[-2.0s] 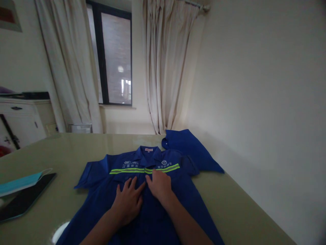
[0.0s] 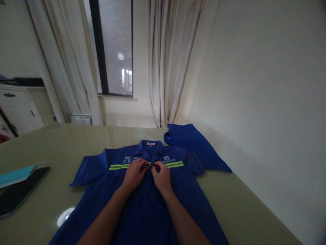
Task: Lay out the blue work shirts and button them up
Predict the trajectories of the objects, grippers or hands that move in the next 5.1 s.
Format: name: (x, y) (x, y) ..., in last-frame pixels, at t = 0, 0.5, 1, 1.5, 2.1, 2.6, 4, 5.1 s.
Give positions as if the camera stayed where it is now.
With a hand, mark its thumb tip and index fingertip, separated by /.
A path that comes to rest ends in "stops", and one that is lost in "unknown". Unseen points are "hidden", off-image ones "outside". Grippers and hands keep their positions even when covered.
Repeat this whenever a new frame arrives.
blue work shirt with reflective stripe: (148, 193) (148, 192) (148, 193) (148, 193) (147, 194) (145, 198) (144, 186) (148, 185)
left hand: (147, 167)/(149, 167) (148, 167)/(150, 169) (146, 165)/(149, 167) (148, 167)/(149, 162) (143, 169)/(144, 162) (142, 172)/(144, 167) (163, 188)/(159, 172) (165, 176)/(159, 163)
right hand: (153, 168)/(152, 165) (153, 168)/(151, 169) (152, 165)/(148, 168) (152, 166)/(152, 167) (152, 170)/(148, 164) (147, 171)/(147, 163) (167, 150)/(167, 148) (201, 163)/(198, 157)

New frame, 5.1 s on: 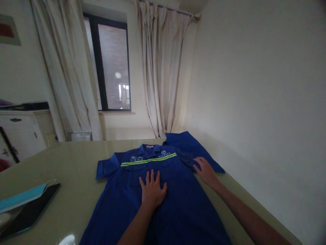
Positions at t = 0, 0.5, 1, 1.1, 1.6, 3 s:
blue work shirt with reflective stripe: (150, 191) (155, 197) (155, 197) (155, 197) (154, 187) (155, 189)
left hand: (166, 183)/(159, 172) (151, 209)/(153, 191) (118, 239)/(121, 221) (118, 223)/(120, 209) (107, 175)/(104, 175) (132, 182)/(130, 173)
right hand: (196, 167)/(193, 162) (205, 244)/(197, 214) (177, 211)/(176, 201) (171, 207)/(170, 196) (154, 193)/(154, 180) (181, 152)/(181, 149)

